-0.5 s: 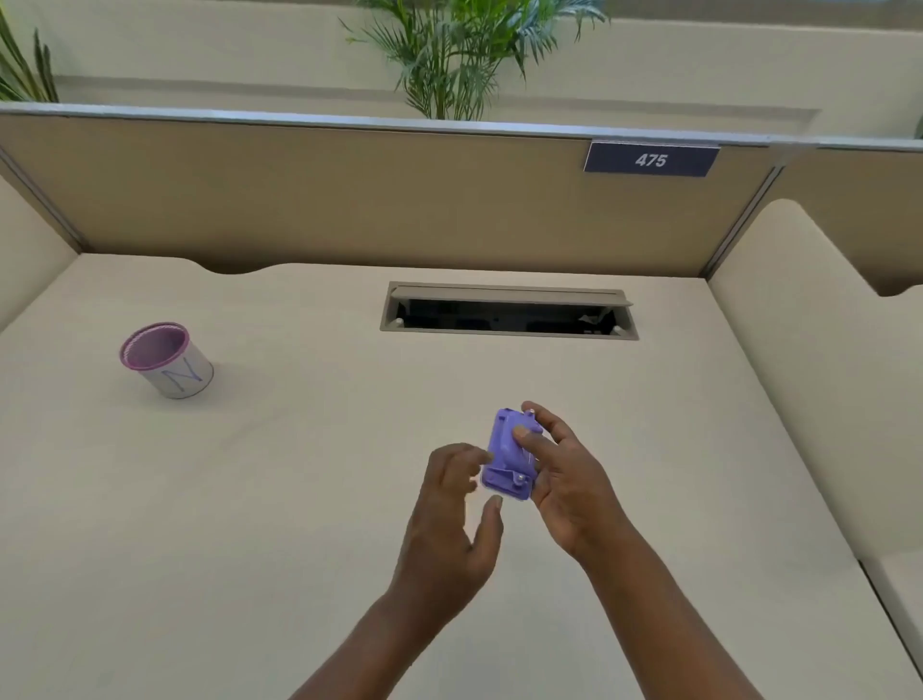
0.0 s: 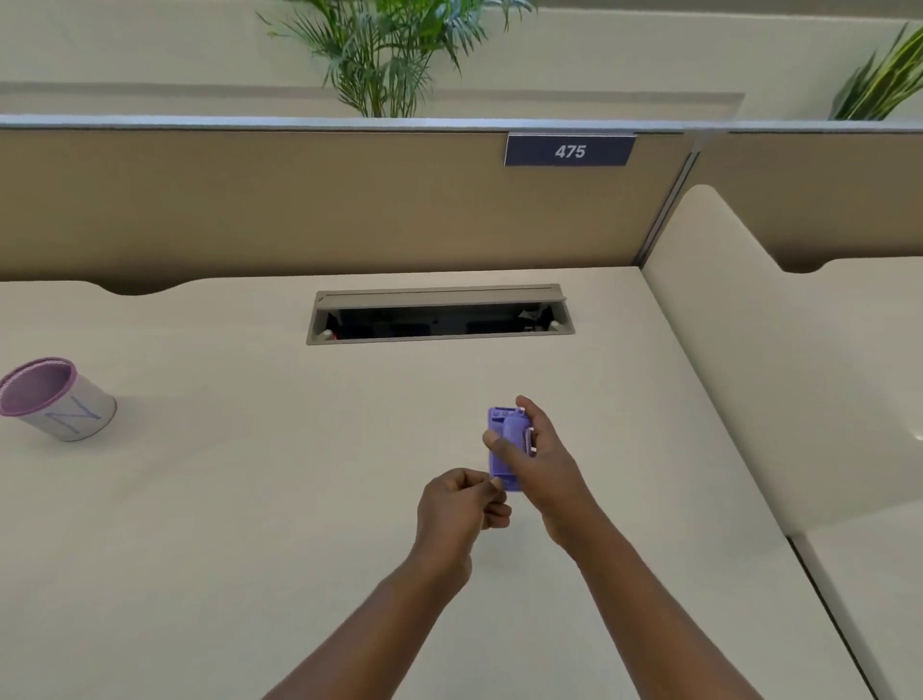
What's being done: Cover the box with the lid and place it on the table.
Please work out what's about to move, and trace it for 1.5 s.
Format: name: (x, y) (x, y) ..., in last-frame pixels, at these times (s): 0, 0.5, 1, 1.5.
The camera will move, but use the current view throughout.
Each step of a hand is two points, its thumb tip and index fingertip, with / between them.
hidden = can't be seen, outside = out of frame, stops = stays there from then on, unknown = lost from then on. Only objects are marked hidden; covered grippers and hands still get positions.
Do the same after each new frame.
small purple plastic box with lid: (509, 447) (585, 403) (631, 383) (625, 378)
left hand: (492, 484)/(498, 490) (562, 459)/(545, 439) (529, 470)/(511, 432) (529, 468)/(512, 429)
right hand: (488, 432)/(514, 398) (568, 416)/(592, 382) (622, 400)/(644, 373) (612, 386)/(643, 365)

